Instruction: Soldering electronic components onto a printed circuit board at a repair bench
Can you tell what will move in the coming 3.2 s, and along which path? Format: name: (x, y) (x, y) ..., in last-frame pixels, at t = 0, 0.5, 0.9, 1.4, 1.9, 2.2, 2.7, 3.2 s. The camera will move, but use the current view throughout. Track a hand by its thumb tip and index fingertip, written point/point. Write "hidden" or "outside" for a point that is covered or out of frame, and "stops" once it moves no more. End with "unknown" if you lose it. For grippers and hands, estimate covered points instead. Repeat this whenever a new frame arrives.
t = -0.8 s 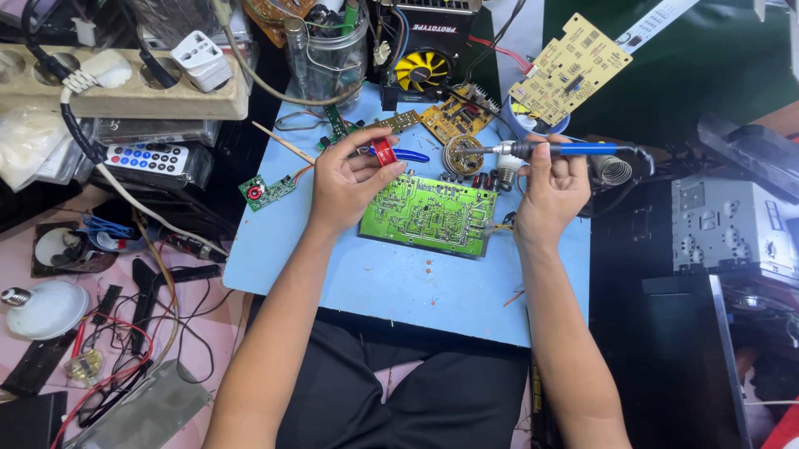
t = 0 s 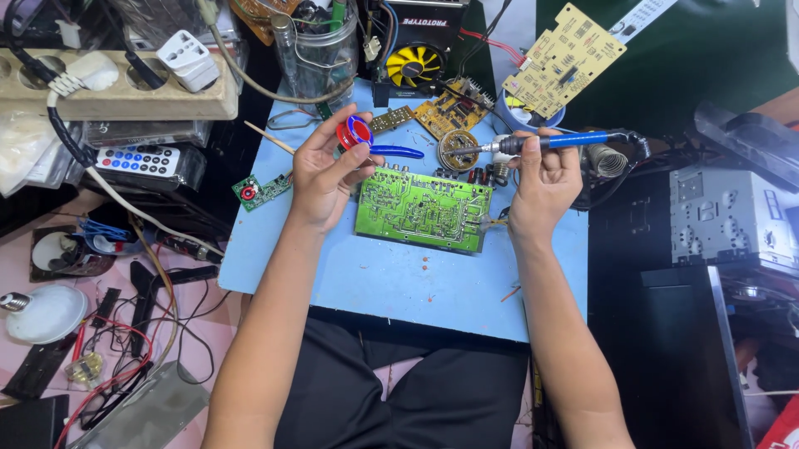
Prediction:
red solder wire spool: (353, 133) (348, 127) (324, 113) (350, 132) (357, 135) (366, 140) (362, 139) (359, 141)
blue-handled soldering iron: (539, 142) (533, 144) (517, 145) (498, 156) (487, 157) (482, 162) stops
left hand: (365, 149)/(353, 109) (360, 137)/(334, 98) (340, 127)/(311, 93) (365, 145)/(348, 109) (369, 150)/(357, 113) (378, 157)/(368, 118) (374, 155)/(366, 119) (368, 154)/(359, 128)
right hand: (532, 137)/(541, 130) (523, 137)/(535, 129) (521, 138)/(528, 133) (504, 144)/(508, 139) (492, 149)/(507, 142) (483, 153)/(501, 145) stops

